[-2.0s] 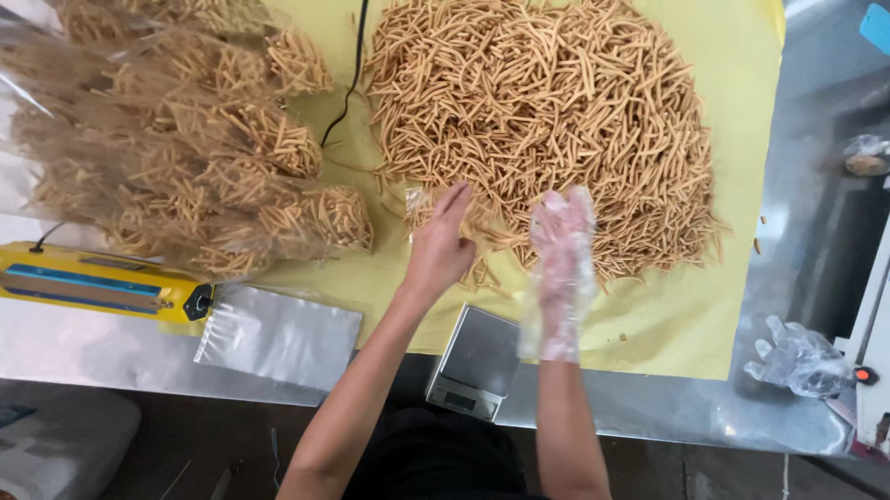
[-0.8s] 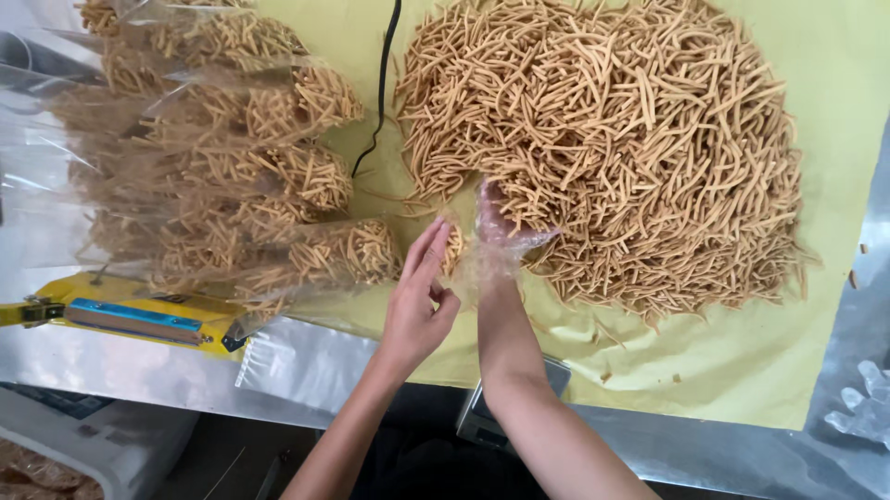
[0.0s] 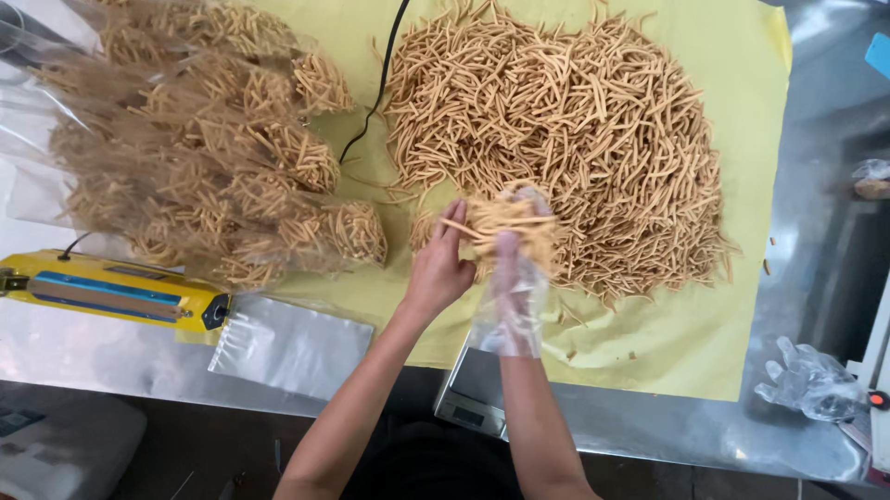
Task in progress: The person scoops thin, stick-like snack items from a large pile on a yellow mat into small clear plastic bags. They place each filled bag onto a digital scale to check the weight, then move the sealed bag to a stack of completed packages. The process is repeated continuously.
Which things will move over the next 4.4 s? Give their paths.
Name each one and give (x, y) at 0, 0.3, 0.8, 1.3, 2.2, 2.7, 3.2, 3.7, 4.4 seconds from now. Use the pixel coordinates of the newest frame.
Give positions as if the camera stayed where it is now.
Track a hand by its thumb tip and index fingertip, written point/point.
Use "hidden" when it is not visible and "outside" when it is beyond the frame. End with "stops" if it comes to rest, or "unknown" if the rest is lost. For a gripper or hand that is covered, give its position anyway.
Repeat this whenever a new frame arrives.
clear plastic snack bag: (445, 232) (462, 242) (478, 236) (482, 230) (475, 257) (474, 308) (499, 361) (534, 383) (527, 354)
handful of snack sticks: hidden hidden hidden (533, 223) (602, 220) hidden hidden hidden hidden
left hand: (466, 265)/(459, 205) (470, 270)/(459, 204) (467, 261)/(469, 211) (469, 254)/(480, 199) (469, 290)/(469, 232) (451, 343)/(456, 292) (493, 392)/(522, 350) (524, 411)/(567, 386) (535, 394)/(565, 367)
right hand: (500, 238)/(519, 204) (502, 278)/(538, 222) (600, 277)/(567, 273) (562, 220)/(548, 200) (632, 201)/(616, 206) (612, 331)/(603, 312) (607, 394)/(603, 382) (639, 451)/(635, 432) (519, 369)/(520, 351)

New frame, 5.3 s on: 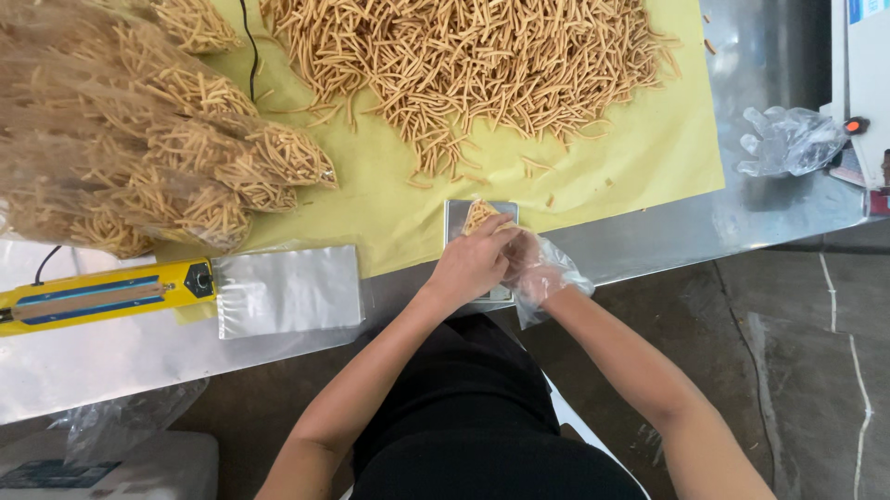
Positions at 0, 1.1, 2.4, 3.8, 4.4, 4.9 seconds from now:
clear plastic snack bag: (491, 226) (498, 243) (486, 221) (487, 230) stops
left hand: (500, 259)/(517, 229) (464, 247)/(478, 223) (470, 263)/(467, 227) (452, 258)/(458, 236) (445, 258)/(450, 238) (428, 253)/(433, 233)
right hand: (492, 256)/(492, 243) (557, 75)/(550, 54) (478, 238)/(476, 227) (526, 259)/(529, 245) (577, 89)/(573, 54) (502, 254)/(507, 253)

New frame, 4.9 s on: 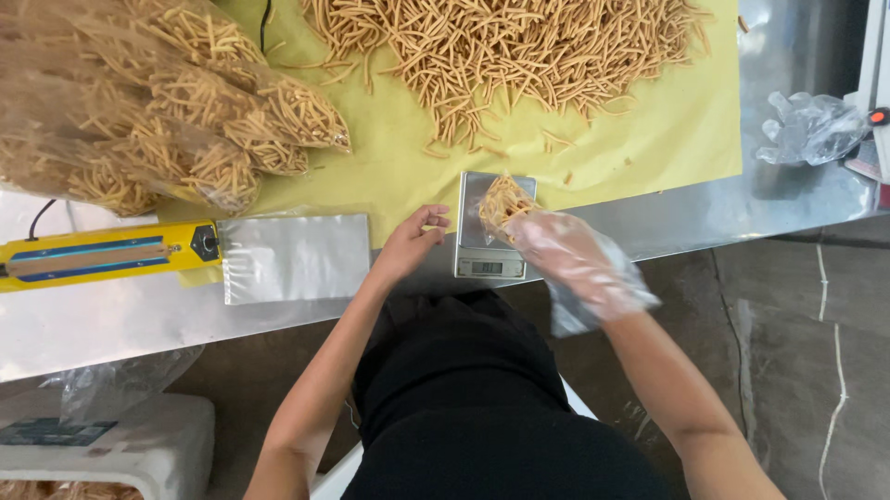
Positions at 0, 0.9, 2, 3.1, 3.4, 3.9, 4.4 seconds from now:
left hand: (441, 234)/(446, 213) (440, 236)/(444, 215) (453, 232)/(458, 205) (483, 244)/(484, 212) (472, 241)/(479, 216) (480, 241)/(481, 214) (464, 232)/(468, 210)
right hand: (522, 239)/(525, 239) (515, 230)/(526, 229) (558, 241)/(577, 242) (491, 221)/(494, 207) (507, 227)/(504, 218) (492, 227)/(486, 217) (592, 173)/(607, 127)

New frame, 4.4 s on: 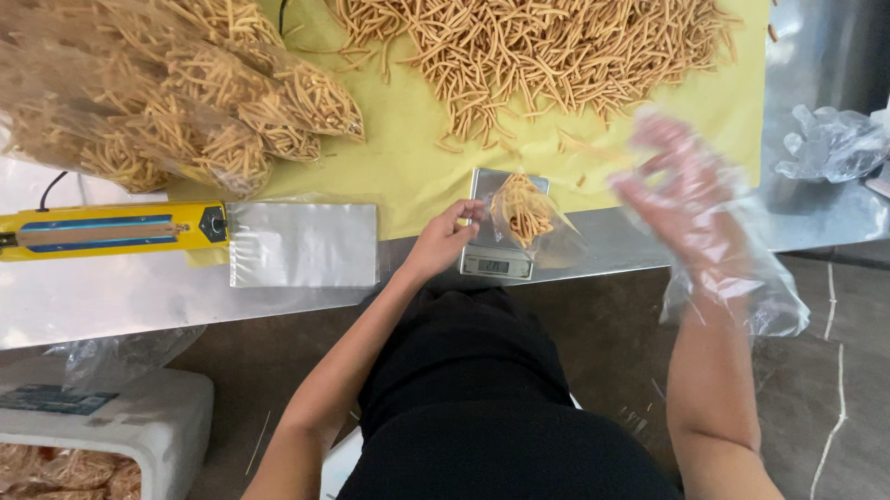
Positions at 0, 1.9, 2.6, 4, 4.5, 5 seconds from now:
clear plastic snack bag: (527, 215) hidden outside hidden hidden hidden
clear plastic snack bag: hidden hidden (281, 259) (280, 258) (279, 243) (359, 128)
right hand: (614, 182)/(634, 136) (498, 178)/(498, 176) (460, 193)/(464, 180) (540, 197)/(539, 197) (690, 111)/(665, 105) (690, 65)/(665, 65)

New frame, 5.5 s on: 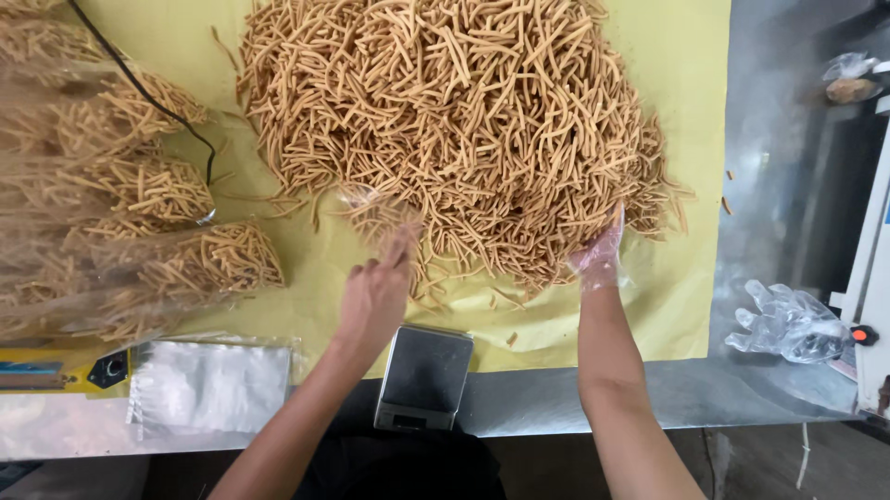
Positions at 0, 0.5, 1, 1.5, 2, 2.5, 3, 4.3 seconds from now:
clear plastic snack bag: (378, 219) (401, 240) (425, 243) (445, 253) (432, 242) (433, 254) (434, 251) (377, 327)
handful of snack sticks: hidden (576, 236) (565, 252) hidden hidden hidden hidden hidden
handful of snack sticks: hidden hidden hidden hidden hidden (500, 231) (535, 225) hidden
left hand: (386, 282)/(396, 247) (442, 263)/(459, 231) (471, 259)/(483, 231) (462, 272)/(455, 209) (429, 273)/(419, 204) (436, 285)/(425, 214) (443, 279)/(428, 211) (376, 353)/(343, 282)
right hand: (622, 202)/(588, 187) (623, 225)/(596, 191) (598, 262)/(587, 221) (518, 263)/(519, 212) (569, 291)/(537, 283) (537, 225)/(516, 200) (582, 240)/(552, 199) (545, 259)/(537, 224)

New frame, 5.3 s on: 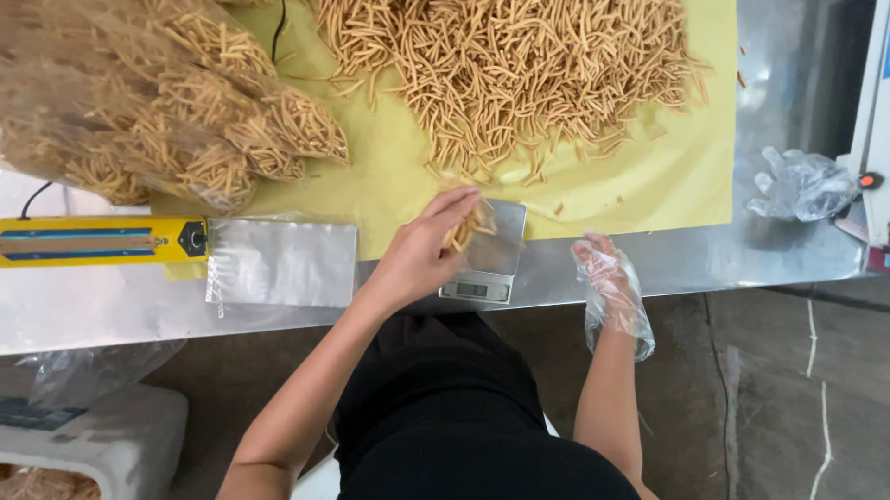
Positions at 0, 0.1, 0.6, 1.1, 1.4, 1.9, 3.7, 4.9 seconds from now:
clear plastic snack bag: (466, 222) (488, 235) (517, 261) (507, 247) (500, 242) (488, 240) (497, 234) (372, 32)
left hand: (451, 253)/(472, 196) (463, 246)/(502, 202) (524, 269)/(542, 249) (494, 256)/(509, 238) (513, 267)/(545, 222) (501, 249)/(526, 215) (446, 246)/(457, 222) outside
right hand: (574, 252)/(587, 241) (579, 257)/(591, 246) (574, 274)/(586, 262) (576, 275)/(584, 258) (593, 266)/(600, 242) (525, 244)/(517, 245) (739, 106)/(750, 83) (570, 266)/(562, 251)

